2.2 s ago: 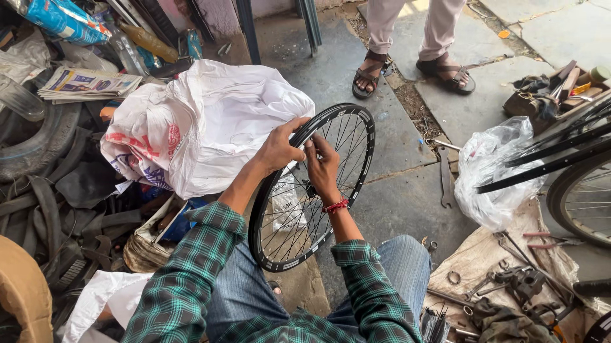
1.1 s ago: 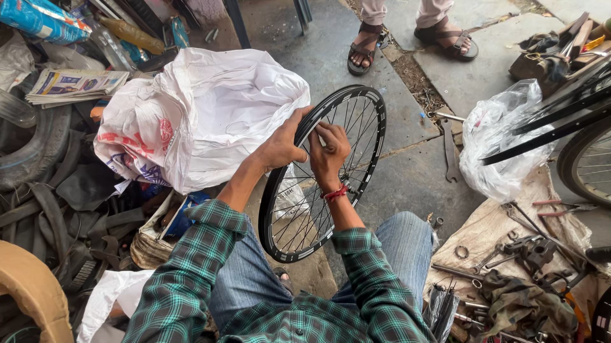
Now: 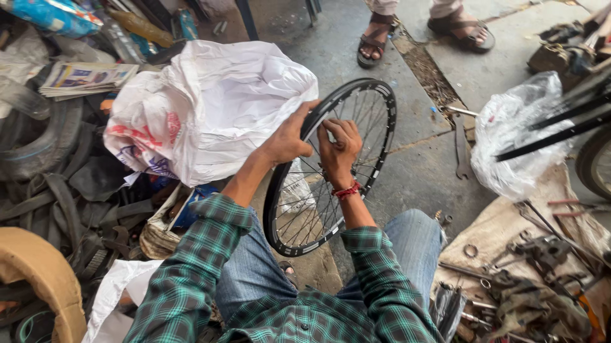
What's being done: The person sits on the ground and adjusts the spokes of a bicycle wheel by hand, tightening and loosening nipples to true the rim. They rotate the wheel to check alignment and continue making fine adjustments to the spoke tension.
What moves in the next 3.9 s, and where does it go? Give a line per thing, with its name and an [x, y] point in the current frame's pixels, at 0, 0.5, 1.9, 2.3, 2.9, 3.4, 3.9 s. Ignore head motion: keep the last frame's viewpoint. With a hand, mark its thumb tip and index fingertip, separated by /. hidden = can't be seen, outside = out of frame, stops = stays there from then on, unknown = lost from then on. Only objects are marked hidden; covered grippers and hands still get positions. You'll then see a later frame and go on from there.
left hand: [310, 152]/[321, 102] [309, 153]/[321, 107] [308, 158]/[322, 109] [308, 159]/[321, 109] [308, 158]/[320, 108] [311, 155]/[320, 103] [304, 168]/[310, 120]

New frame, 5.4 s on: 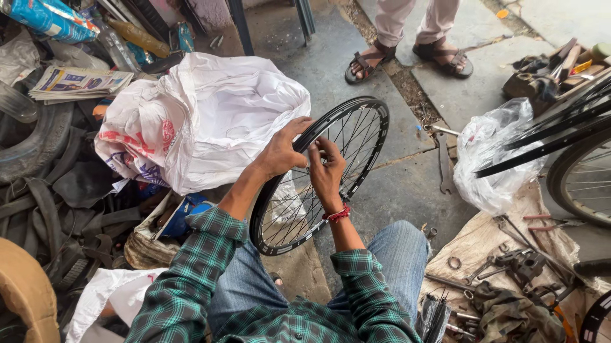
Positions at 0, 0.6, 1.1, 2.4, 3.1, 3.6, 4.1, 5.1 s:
black spoked bicycle wheel without tire: [320, 176] [306, 182] [305, 181] [317, 178] [319, 177] [316, 173] [319, 168] [322, 166]
left hand: [304, 162]/[315, 123] [298, 159]/[311, 122] [296, 160]/[307, 122] [304, 163]/[313, 125] [301, 164]/[310, 125] [295, 171]/[297, 117] [291, 174]/[300, 119] [295, 171]/[307, 117]
right hand: [312, 146]/[314, 141] [308, 142]/[313, 136] [305, 138]/[308, 137] [314, 147]/[308, 143] [311, 143]/[311, 137] [308, 153]/[315, 146] [300, 152]/[300, 148] [302, 152]/[305, 147]

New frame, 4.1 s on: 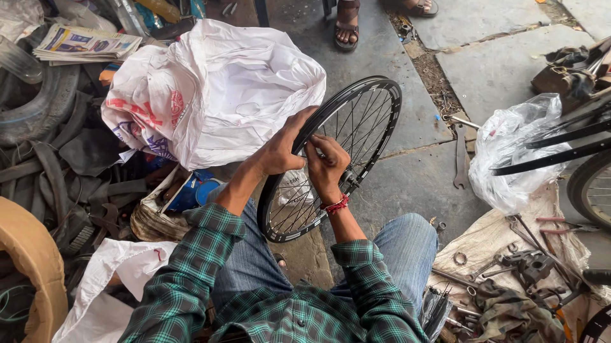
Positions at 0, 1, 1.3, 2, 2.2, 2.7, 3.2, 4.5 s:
black spoked bicycle wheel without tire: [329, 159] [333, 157] [333, 157] [333, 159] [333, 159] [340, 155] stops
left hand: [299, 163]/[314, 106] [304, 160]/[322, 105] [303, 159]/[323, 106] [304, 158]/[322, 106] [304, 160]/[323, 107] [318, 122]/[334, 118] [330, 125]/[329, 118] [326, 116]/[325, 108]
right hand: [310, 141]/[312, 137] [313, 141]/[316, 136] [313, 140]/[311, 136] [314, 139]/[311, 135] [313, 140]/[313, 132] [322, 139]/[329, 136] [315, 146]/[318, 144] [313, 145]/[312, 142]

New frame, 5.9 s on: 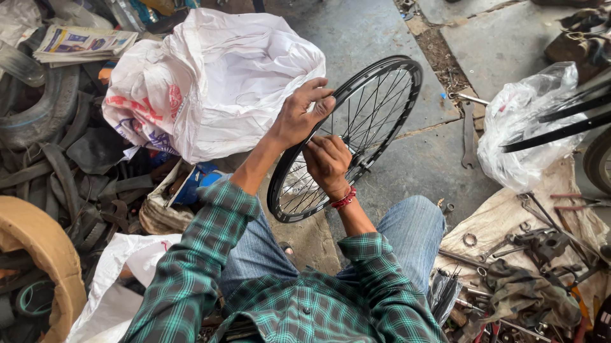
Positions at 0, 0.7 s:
left hand: [333, 104]/[333, 95] [344, 124]/[340, 90]
right hand: [310, 142]/[314, 142] [344, 108]/[350, 102]

